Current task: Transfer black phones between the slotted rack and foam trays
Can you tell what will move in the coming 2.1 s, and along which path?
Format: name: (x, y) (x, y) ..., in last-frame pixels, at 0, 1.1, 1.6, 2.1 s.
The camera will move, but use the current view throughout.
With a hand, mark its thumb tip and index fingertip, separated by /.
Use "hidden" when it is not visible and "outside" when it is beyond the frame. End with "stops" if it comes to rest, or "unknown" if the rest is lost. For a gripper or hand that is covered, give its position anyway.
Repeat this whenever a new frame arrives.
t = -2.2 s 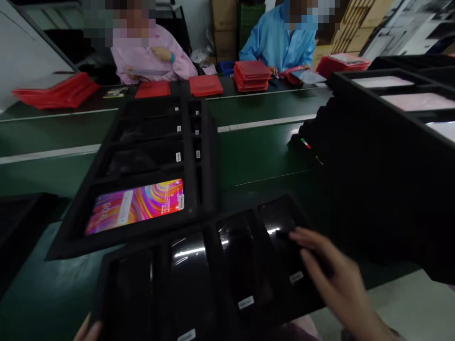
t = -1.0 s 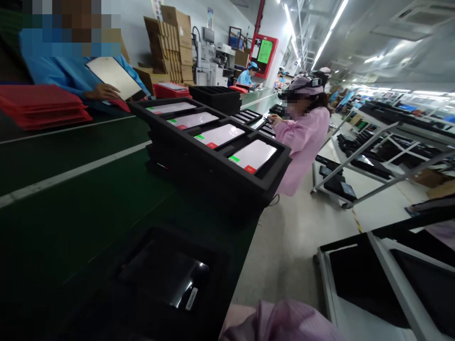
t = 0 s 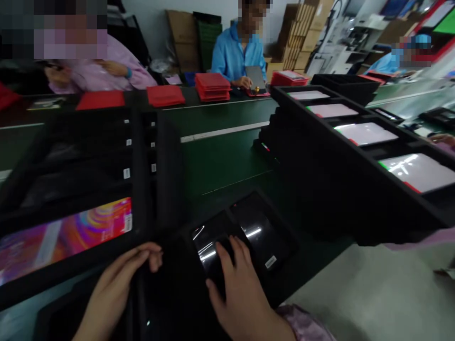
black phone: (133, 303) (134, 320) (125, 328) (140, 310)
black phone: (143, 303) (153, 312) (152, 315) (161, 300)
black phone: (217, 254) (169, 304) (170, 305) (168, 291)
black phone: (261, 232) (264, 228) (232, 251) (189, 281)
left hand: (155, 244)/(156, 253) (155, 241)/(173, 246) (158, 244)/(171, 232) outside/(145, 321)
right hand: (214, 274)/(216, 240) (250, 231)/(256, 210) unknown

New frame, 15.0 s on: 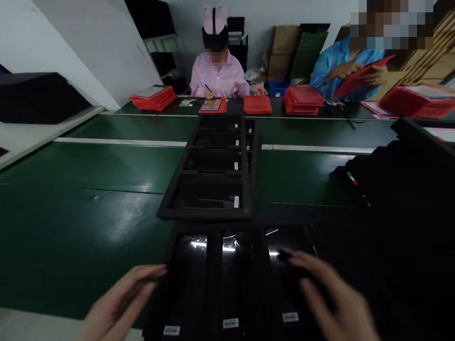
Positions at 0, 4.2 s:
black phone: (188, 282) (219, 283)
black phone: (237, 279) (228, 286)
black phone: (286, 273) (235, 287)
left hand: (147, 281)/(161, 263) (241, 224)/(248, 238)
right hand: (300, 276)/(289, 258) (287, 299)/(268, 283)

